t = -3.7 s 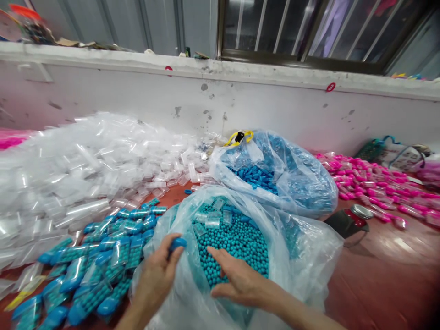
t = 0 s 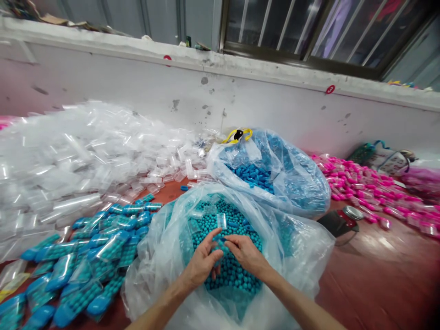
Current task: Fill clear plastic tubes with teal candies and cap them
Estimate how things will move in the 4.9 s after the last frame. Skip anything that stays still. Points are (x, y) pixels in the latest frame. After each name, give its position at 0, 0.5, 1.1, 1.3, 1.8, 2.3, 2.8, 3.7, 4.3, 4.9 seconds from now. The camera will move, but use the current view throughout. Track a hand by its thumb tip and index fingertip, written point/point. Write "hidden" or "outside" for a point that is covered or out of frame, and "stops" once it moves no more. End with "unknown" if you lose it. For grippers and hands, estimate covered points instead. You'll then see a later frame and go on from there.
blue tube cap: (222, 239) (227, 234) (223, 242) (222, 243) (222, 244) (217, 239) (216, 247) hidden hidden hidden
clear plastic tube: (221, 221) (221, 221) (221, 221) (221, 221) (221, 221) (221, 221) (221, 221) (215, 230) (210, 238) (212, 238)
left hand: (224, 248)/(219, 229) (224, 243)/(221, 230) (224, 246)/(221, 232) (223, 245)/(223, 235) (223, 246)/(221, 239) (223, 243)/(221, 231) (223, 250)/(223, 248) (219, 229)/(215, 225) (212, 239)/(211, 240) (220, 243)/(221, 238)
right hand: (227, 242)/(222, 249) (234, 240)/(227, 233) (232, 246)/(224, 246) (231, 248)/(223, 251) (231, 243)/(230, 229) (212, 280)/(216, 233) (210, 278)/(213, 242) (219, 228)/(215, 224) (223, 214)/(219, 213) (222, 213)/(219, 223)

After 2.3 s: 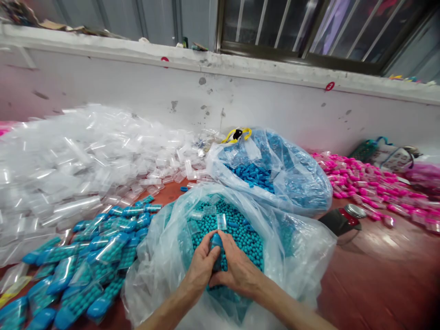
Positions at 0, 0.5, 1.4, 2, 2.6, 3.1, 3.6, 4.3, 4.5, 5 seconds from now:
clear plastic tube: (221, 222) (221, 222) (214, 231) (209, 239) (211, 240) (207, 246) (208, 243) (208, 252) (209, 253) (211, 255)
left hand: (221, 244)/(219, 232) (222, 251)/(222, 249) (217, 230)/(214, 226) (211, 240)/(210, 241) (219, 245)/(220, 239) (215, 244)/(210, 243) (213, 241)/(210, 241) (215, 246)/(212, 245) (215, 247)/(213, 245) (217, 248)/(216, 242)
right hand: (211, 282)/(214, 234) (209, 280)/(212, 244) (218, 229)/(214, 225) (222, 215)/(218, 214) (221, 214)/(218, 223) (225, 225)/(221, 224) (227, 233)/(223, 232) (222, 249)/(216, 242) (222, 246)/(215, 245) (223, 244)/(221, 251)

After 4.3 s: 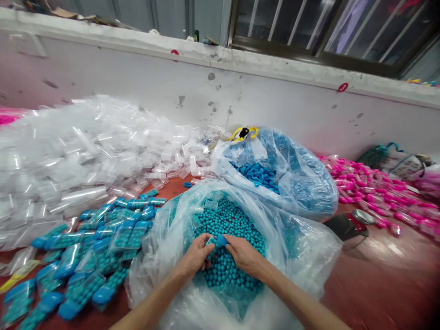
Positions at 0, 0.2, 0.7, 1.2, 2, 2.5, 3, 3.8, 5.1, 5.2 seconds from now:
clear plastic tube: (210, 247) (212, 249) (215, 251) (214, 256) (220, 256) (215, 260) hidden hidden hidden hidden
blue tube cap: (221, 240) (218, 239) (220, 239) (216, 243) (220, 243) (212, 248) hidden hidden hidden hidden
clear plastic tube: hidden hidden hidden hidden hidden hidden hidden (197, 229) (209, 244) (209, 242)
left hand: (219, 243)/(215, 241) (219, 244)/(216, 242) (221, 245)/(220, 239) (221, 244)/(217, 237) (226, 247)/(225, 235) (219, 249)/(220, 245) (149, 228)/(147, 212) (200, 235)/(201, 236) (217, 241)/(213, 239) (218, 241)/(213, 239)
right hand: (225, 246)/(218, 239) (225, 243)/(218, 242) (227, 241)/(224, 248) (226, 249)/(224, 256) (212, 284)/(218, 231) (211, 284)/(212, 233) (200, 229)/(196, 226) (219, 207)/(215, 206) (242, 222)/(241, 218) (235, 223)/(232, 222)

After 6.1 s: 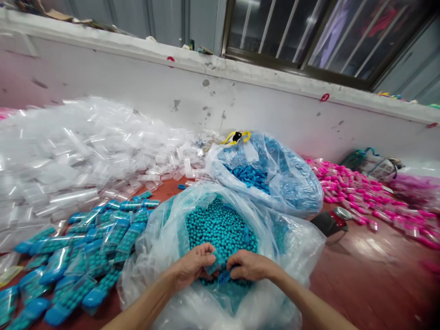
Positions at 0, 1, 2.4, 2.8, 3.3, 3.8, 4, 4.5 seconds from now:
clear plastic tube: (212, 262) (212, 248) (211, 252) (212, 256) (211, 254) (211, 248) (214, 251) (213, 253)
blue tube cap: (224, 276) (222, 233) (214, 240) (214, 244) (215, 242) (212, 238) (215, 239) (215, 241)
left hand: (219, 257)/(214, 254) (216, 242)/(214, 240) (218, 244)/(216, 235) (217, 242)/(215, 235) (218, 243)/(217, 236) (217, 239)/(214, 232) (219, 242)/(218, 231) (218, 240)/(216, 235)
right hand: (233, 275)/(227, 277) (223, 235)/(217, 228) (222, 240)/(219, 248) (221, 243)/(217, 249) (225, 246)/(222, 239) (210, 265)/(212, 228) (207, 273)/(211, 229) (208, 270)/(211, 229)

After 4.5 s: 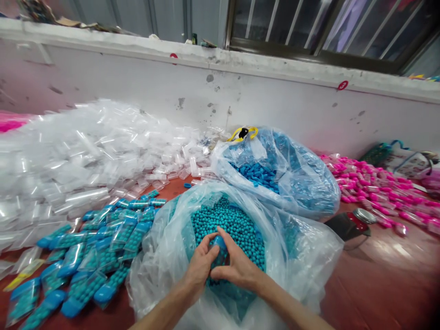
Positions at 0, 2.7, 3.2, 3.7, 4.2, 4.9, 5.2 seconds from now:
right hand: (212, 273)/(216, 230) (225, 191)/(222, 187) (222, 200)/(217, 196) (216, 197)/(212, 195) (213, 228)/(212, 224) (226, 224)/(218, 222) (225, 207)/(223, 206)

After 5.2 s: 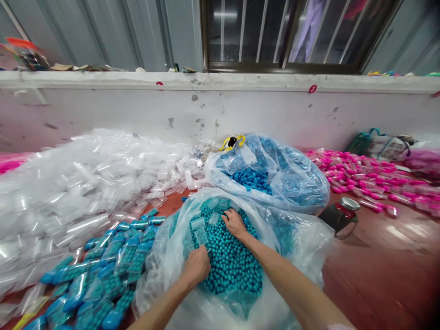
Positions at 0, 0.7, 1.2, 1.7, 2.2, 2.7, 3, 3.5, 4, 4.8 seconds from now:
clear plastic tube: (201, 238) (209, 252) (212, 250) (213, 253) (216, 255) (214, 256) (214, 256) (215, 256) (215, 259) (211, 258)
blue tube cap: hidden hidden hidden hidden hidden hidden hidden (221, 241) (219, 247) (213, 246)
left hand: (205, 258)/(206, 256) (218, 251)/(221, 240) (221, 244)/(220, 244) (220, 246)/(218, 249) (219, 246)/(219, 246) (215, 246)/(217, 246) (216, 247)/(217, 246) (219, 249)/(219, 247) (220, 252)/(219, 241) (214, 246)/(214, 239)
right hand: (223, 215)/(221, 215) (223, 222)/(217, 230) (235, 235)/(234, 233) (240, 247)/(233, 244) (234, 239)/(228, 231) (234, 237)/(228, 238) (233, 237)/(228, 237) (226, 251)/(218, 240) (224, 248)/(226, 262) (218, 251)/(212, 247)

